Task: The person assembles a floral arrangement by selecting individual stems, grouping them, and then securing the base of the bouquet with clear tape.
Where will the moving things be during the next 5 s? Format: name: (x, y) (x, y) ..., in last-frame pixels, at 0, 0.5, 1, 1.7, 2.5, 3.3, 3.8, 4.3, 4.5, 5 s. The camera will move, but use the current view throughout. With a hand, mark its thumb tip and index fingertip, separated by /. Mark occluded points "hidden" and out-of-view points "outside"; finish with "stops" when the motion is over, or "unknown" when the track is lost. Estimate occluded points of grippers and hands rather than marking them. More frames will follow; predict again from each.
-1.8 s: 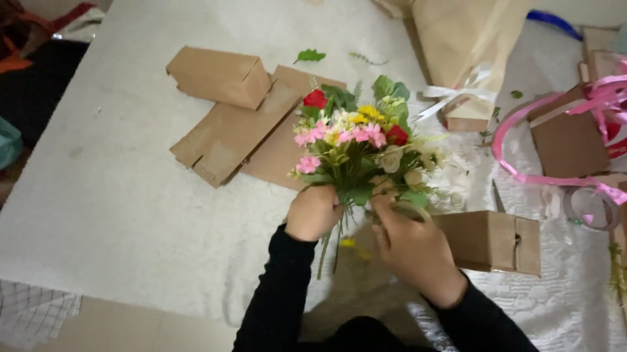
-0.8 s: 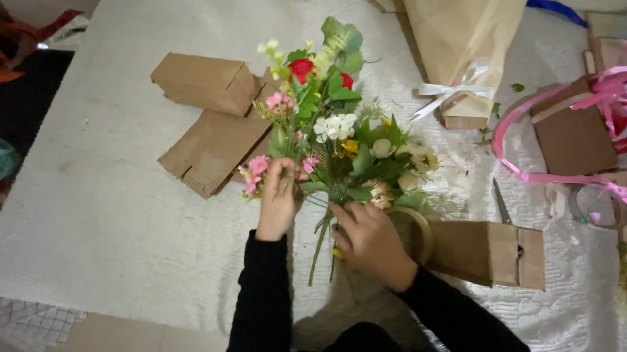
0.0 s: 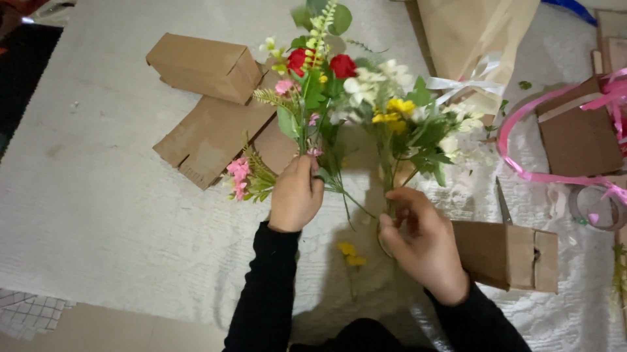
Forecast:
bunch of pink, red and yellow artificial flowers: (306, 106) (313, 124) (317, 146) stops
white and cream artificial flower bunch with rose: (402, 122) (421, 89) (378, 106) (365, 106) (388, 123) (327, 108) (316, 123) (273, 155) (291, 116) (357, 129)
long brown cardboard box: (502, 255) (502, 255) (502, 255) (502, 255) (502, 255) (542, 271) (550, 263) stops
left hand: (313, 179)/(315, 171) (335, 194)/(328, 169) (339, 190)/(339, 178) (322, 181)/(328, 188) (334, 186)/(337, 179) (298, 177)/(306, 170) (316, 203)/(305, 188) (303, 222)/(277, 203) (298, 205)/(293, 189) (339, 196)/(342, 192)
right hand: (386, 220)/(392, 198) (352, 215)/(364, 208) (369, 212)/(365, 204) (394, 212)/(393, 185) (403, 204)/(406, 206) (429, 190)/(461, 155) (354, 223)/(357, 196) (380, 200)/(377, 197) (364, 197)/(378, 177) (391, 192)/(387, 190)

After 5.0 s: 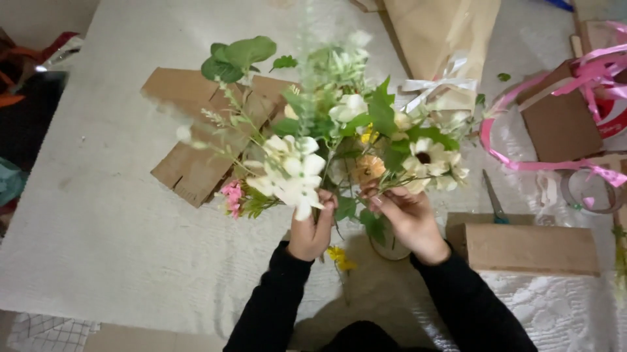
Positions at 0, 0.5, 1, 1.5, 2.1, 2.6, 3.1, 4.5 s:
white and cream artificial flower bunch with rose: (338, 137) (364, 112) (397, 102) (393, 110) (414, 105) (473, 135) (467, 159) (453, 190)
left hand: (329, 203)/(331, 198) (343, 181)/(348, 175) (378, 153)/(372, 141) (375, 157)/(365, 145) (445, 274)/(430, 221) (389, 213)/(396, 205) (414, 226)/(408, 229) (390, 226)/(390, 214)
right hand: (374, 194)/(371, 193) (406, 184)/(397, 186) (424, 162)/(419, 156) (415, 182)/(409, 179) (419, 217)/(417, 192) (459, 190)/(428, 170) (443, 206)/(439, 202) (426, 233)/(434, 215)

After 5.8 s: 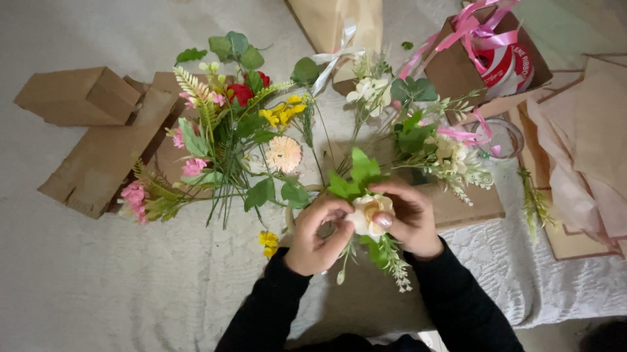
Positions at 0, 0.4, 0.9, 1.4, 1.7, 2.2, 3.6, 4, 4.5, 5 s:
left hand: (354, 223)/(353, 212) (357, 219)/(342, 203) (355, 218)/(347, 203) (348, 214)/(349, 205) (368, 240)/(350, 202) (349, 225)/(344, 218) (336, 214)/(340, 184) (342, 213)/(345, 201) (348, 211)/(350, 202) (340, 204)/(344, 202)
right hand: (369, 217)/(368, 182) (375, 204)/(363, 196) (342, 244)/(368, 189) (351, 255)/(359, 198) (353, 259)/(352, 192) (376, 218)/(374, 194) (380, 189)/(382, 157) (371, 261)/(402, 258) (366, 247)/(420, 195) (342, 232)/(356, 191)

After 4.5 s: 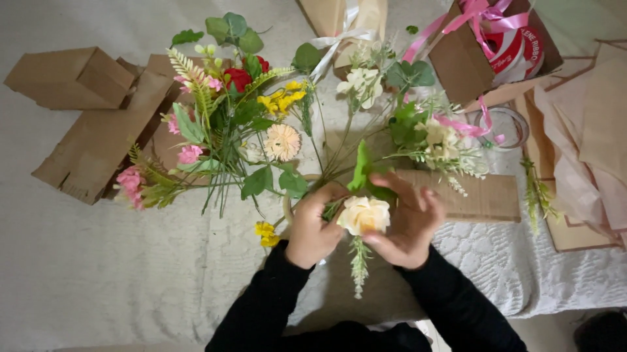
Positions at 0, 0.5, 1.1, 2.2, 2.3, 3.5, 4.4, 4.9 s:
left hand: (350, 203)/(352, 193) (341, 196)/(345, 193) (361, 213)/(355, 201) (344, 200)/(344, 193) (344, 200)/(347, 193) (349, 206)/(348, 197) (349, 197)/(347, 200) (366, 236)/(350, 197)
right hand: (369, 239)/(426, 187) (343, 223)/(359, 182) (348, 212)/(353, 199) (362, 209)/(355, 194) (361, 208)/(358, 193) (362, 202)/(361, 188) (364, 210)/(364, 197) (360, 206)/(362, 199)

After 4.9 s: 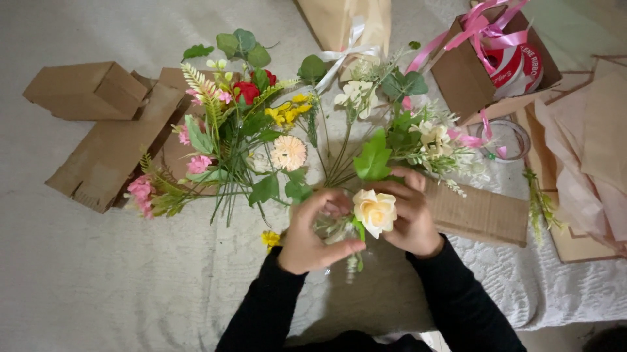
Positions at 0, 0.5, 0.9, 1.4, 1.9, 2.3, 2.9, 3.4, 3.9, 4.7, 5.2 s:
left hand: (369, 239)/(354, 201) (326, 207)/(325, 194) (327, 201)/(322, 190) (332, 196)/(310, 180) (329, 201)/(332, 190) (353, 257)/(352, 221) (338, 204)/(338, 200) (338, 195)/(332, 192) (342, 196)/(336, 195) (360, 237)/(342, 188) (363, 269)/(353, 202)
right hand: (364, 210)/(366, 204) (367, 207)/(371, 205) (368, 206)/(371, 204) (368, 207)/(372, 204) (370, 209)/(370, 206) (368, 210)/(375, 202) (372, 211)/(374, 204) (371, 208)/(382, 206) (375, 216)/(382, 212) (372, 206)/(383, 204) (374, 206)/(384, 200)

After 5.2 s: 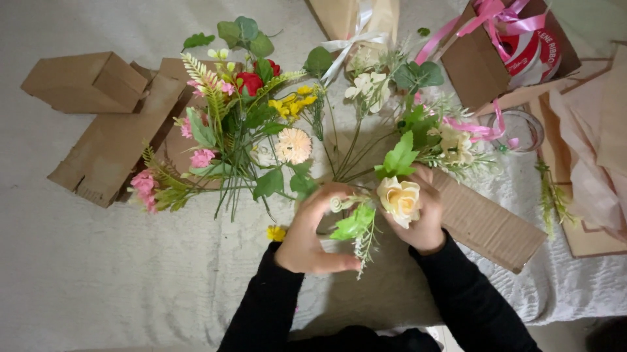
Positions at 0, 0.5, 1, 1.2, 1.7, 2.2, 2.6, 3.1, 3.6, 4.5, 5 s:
left hand: (370, 265)/(361, 196) (349, 194)/(347, 188) (352, 191)/(346, 181) (347, 188)/(340, 174) (352, 247)/(347, 236) (360, 226)/(355, 177) (362, 225)/(353, 176) (365, 251)/(363, 244) (364, 210)/(356, 193) (356, 209)/(358, 212) (302, 223)/(315, 209)
right hand: (381, 200)/(391, 194) (379, 202)/(390, 199) (371, 215)/(376, 200) (378, 204)/(384, 194) (377, 207)/(385, 175) (374, 208)/(368, 182) (369, 207)/(366, 192) (382, 204)/(372, 193) (372, 207)/(381, 201) (403, 223)/(383, 223) (383, 228)/(373, 214)

